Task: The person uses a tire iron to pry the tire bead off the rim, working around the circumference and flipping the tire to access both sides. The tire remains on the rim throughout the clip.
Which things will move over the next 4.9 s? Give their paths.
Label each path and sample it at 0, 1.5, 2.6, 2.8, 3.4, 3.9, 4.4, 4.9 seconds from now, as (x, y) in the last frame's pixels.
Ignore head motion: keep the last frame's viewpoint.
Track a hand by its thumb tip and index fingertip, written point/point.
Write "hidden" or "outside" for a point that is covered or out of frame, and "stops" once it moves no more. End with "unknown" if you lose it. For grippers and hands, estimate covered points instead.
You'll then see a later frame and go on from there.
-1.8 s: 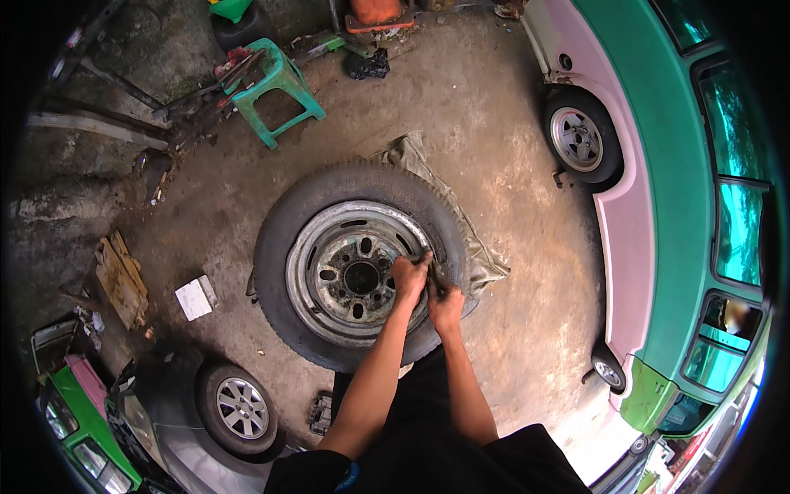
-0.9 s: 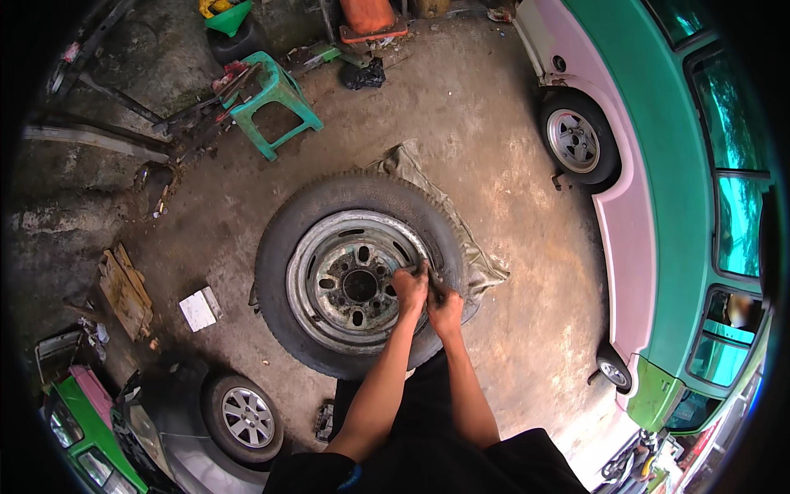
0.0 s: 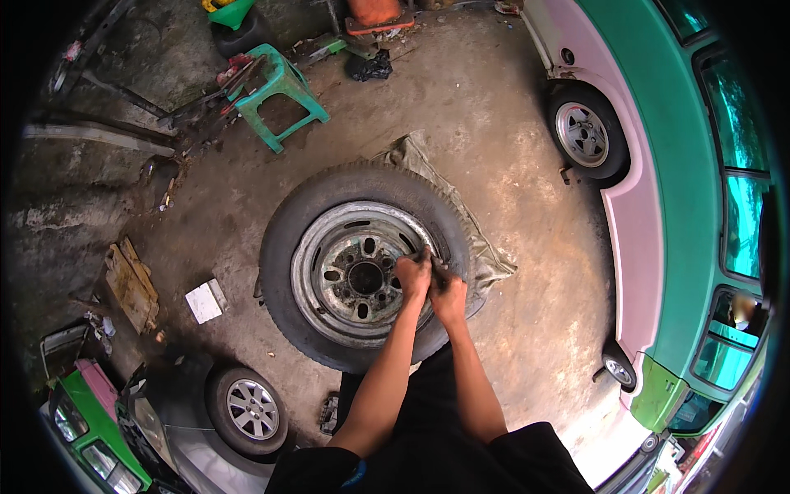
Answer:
left hand: (430, 249)/(427, 261) (426, 242)/(423, 256) (422, 239)/(417, 255) (425, 236)/(420, 254) stops

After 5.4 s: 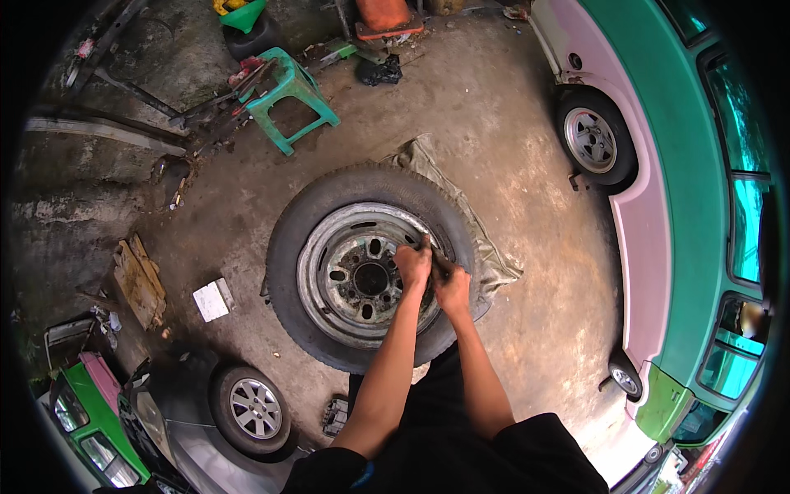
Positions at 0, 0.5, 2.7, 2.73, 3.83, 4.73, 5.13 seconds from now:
short dark metal tire iron: (438, 256) (439, 255) (441, 260) (441, 261) (442, 256) (444, 267) (445, 272)
left hand: (430, 235)/(422, 254) (428, 234)/(420, 248) (427, 238)/(423, 252) (427, 238)/(423, 252) (430, 235)/(425, 248) (439, 252)/(434, 263) (441, 255)/(434, 269)

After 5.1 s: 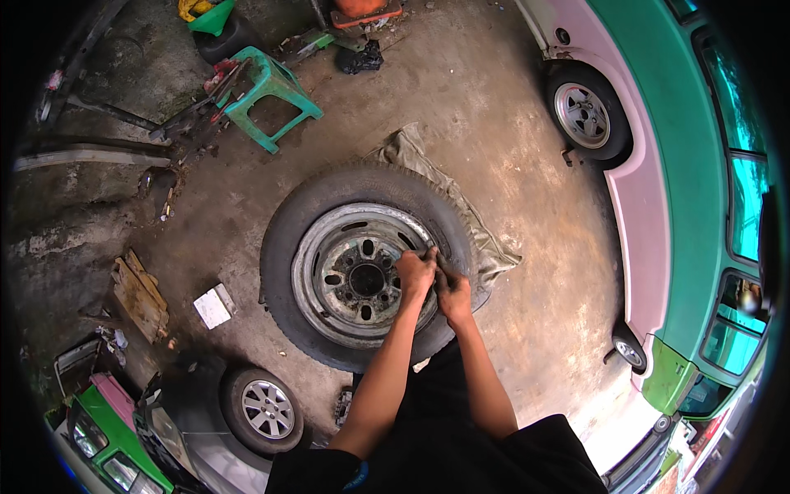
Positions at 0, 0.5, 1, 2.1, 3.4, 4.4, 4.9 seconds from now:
short dark metal tire iron: (442, 264) (443, 279) (445, 282) (443, 266) (442, 289) stops
left hand: (436, 248)/(430, 262) (438, 259)/(428, 275) (439, 262)/(434, 275) (439, 250)/(433, 263) (440, 273)/(425, 281) (440, 266)/(427, 273) (442, 265)/(428, 273)
right hand: (439, 272)/(440, 258) (440, 288)/(440, 271) (441, 293)/(440, 280) (442, 280)/(441, 268) (439, 300)/(440, 289) (437, 287)/(436, 276) (440, 292)/(444, 281)

